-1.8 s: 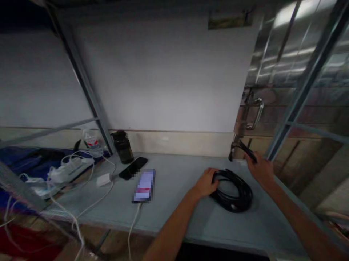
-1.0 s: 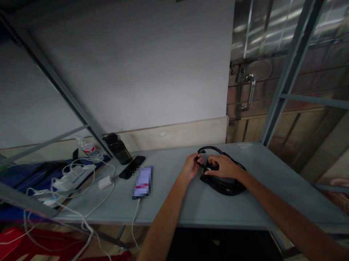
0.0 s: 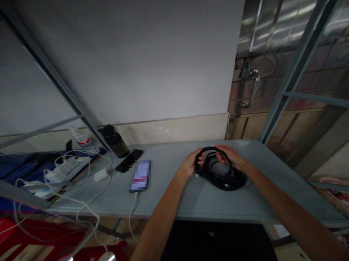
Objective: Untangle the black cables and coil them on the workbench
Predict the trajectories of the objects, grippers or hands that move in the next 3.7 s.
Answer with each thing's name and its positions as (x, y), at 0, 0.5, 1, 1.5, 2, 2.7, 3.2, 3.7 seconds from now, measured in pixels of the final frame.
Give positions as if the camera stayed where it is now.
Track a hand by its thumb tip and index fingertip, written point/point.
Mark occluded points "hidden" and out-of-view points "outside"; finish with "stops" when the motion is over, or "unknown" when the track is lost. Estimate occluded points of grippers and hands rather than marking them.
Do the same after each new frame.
short thin black cable: (213, 159) (215, 151) (201, 141) (196, 144) (207, 147) (204, 155) (200, 153) (203, 153)
left hand: (203, 147)/(203, 154) (200, 147)/(201, 147) (178, 141)/(179, 142) (167, 144)/(167, 143) (193, 145)/(194, 149) (204, 149)/(203, 154) (203, 148)/(201, 149) (198, 156)/(194, 148)
right hand: (215, 145)/(216, 153) (225, 139)/(223, 142) (232, 136)/(230, 139) (236, 136)/(235, 139) (225, 140)/(221, 139) (220, 141)/(217, 143) (216, 145)/(212, 148) (216, 143)/(208, 152)

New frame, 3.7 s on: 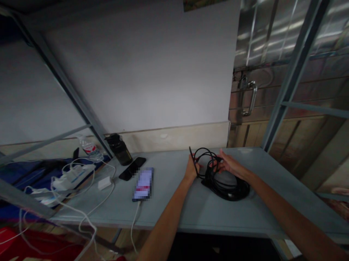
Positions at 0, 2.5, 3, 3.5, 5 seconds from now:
short thin black cable: (206, 161) (213, 164) (215, 164) (218, 163) (248, 173)
large black cable coil: (227, 181) (227, 181) (218, 179) (215, 177) (247, 183)
left hand: (201, 164)/(197, 156) (196, 152)/(200, 156) (206, 165)/(205, 156) unknown

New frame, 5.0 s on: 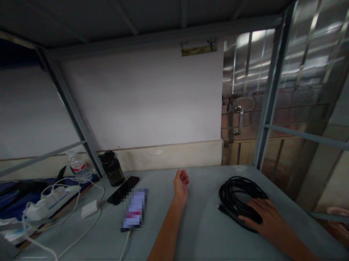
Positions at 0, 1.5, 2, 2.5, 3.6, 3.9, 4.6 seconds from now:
short thin black cable: (244, 194) hidden (250, 188) hidden (205, 193) (199, 187) (196, 186)
left hand: (181, 168)/(184, 172) (179, 168)/(182, 170) (178, 169)/(182, 170) (179, 168)/(182, 170) (204, 179)/(203, 176) (199, 174)/(197, 172) (188, 173)/(188, 172)

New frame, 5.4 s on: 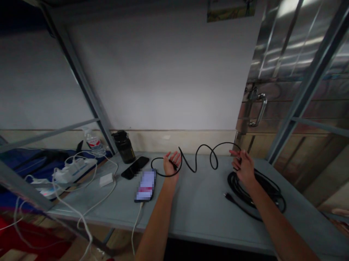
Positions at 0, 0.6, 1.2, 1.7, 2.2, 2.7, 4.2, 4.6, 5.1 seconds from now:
short thin black cable: (194, 159) (195, 163) (203, 167) (205, 170) (207, 174) (206, 176) (207, 165) (209, 160) (204, 173)
left hand: (165, 153)/(170, 152) (167, 154)/(172, 152) (195, 158)/(195, 158) (199, 161)/(200, 164) (201, 161)/(200, 169) (203, 164)/(203, 167) (193, 153)/(200, 159) (195, 155)/(202, 159) (203, 164)/(199, 162)
right hand: (241, 149)/(239, 155) (239, 150)/(236, 155) (215, 157)/(214, 163) (210, 160)/(208, 165) (213, 159)/(207, 167) (214, 159)/(207, 165) (216, 160)/(213, 161) (219, 157)/(215, 158) (209, 165)/(208, 166)

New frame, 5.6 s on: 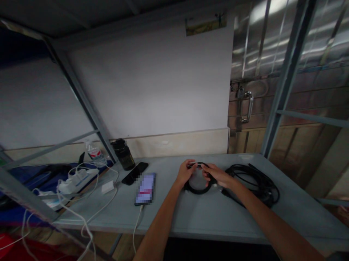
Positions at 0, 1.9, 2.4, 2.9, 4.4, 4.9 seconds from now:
short thin black cable: (198, 178) (198, 183) (198, 184) (197, 177) (234, 124) (182, 162)
left hand: (199, 164)/(197, 162) (194, 172)/(199, 167) (195, 173)/(199, 170) (191, 166)/(196, 162) (171, 156)/(176, 157) (177, 156)/(180, 158)
right hand: (201, 166)/(200, 171) (252, 189)/(249, 184) (238, 188)/(242, 184) (206, 169)/(208, 162) unknown

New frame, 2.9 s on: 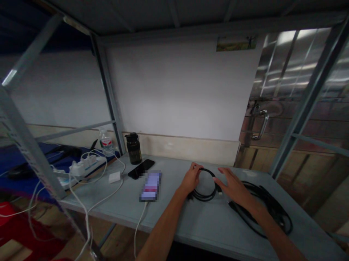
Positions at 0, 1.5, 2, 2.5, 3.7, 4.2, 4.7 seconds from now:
short thin black cable: (203, 184) (248, 138) (193, 167) (197, 177) (196, 175) (197, 177) (200, 177)
left hand: (199, 172)/(204, 169) (179, 159)/(184, 161) (185, 160)/(188, 162) (195, 161)/(199, 165) (188, 167)/(191, 165) (189, 169)/(193, 166) (198, 164)/(197, 168)

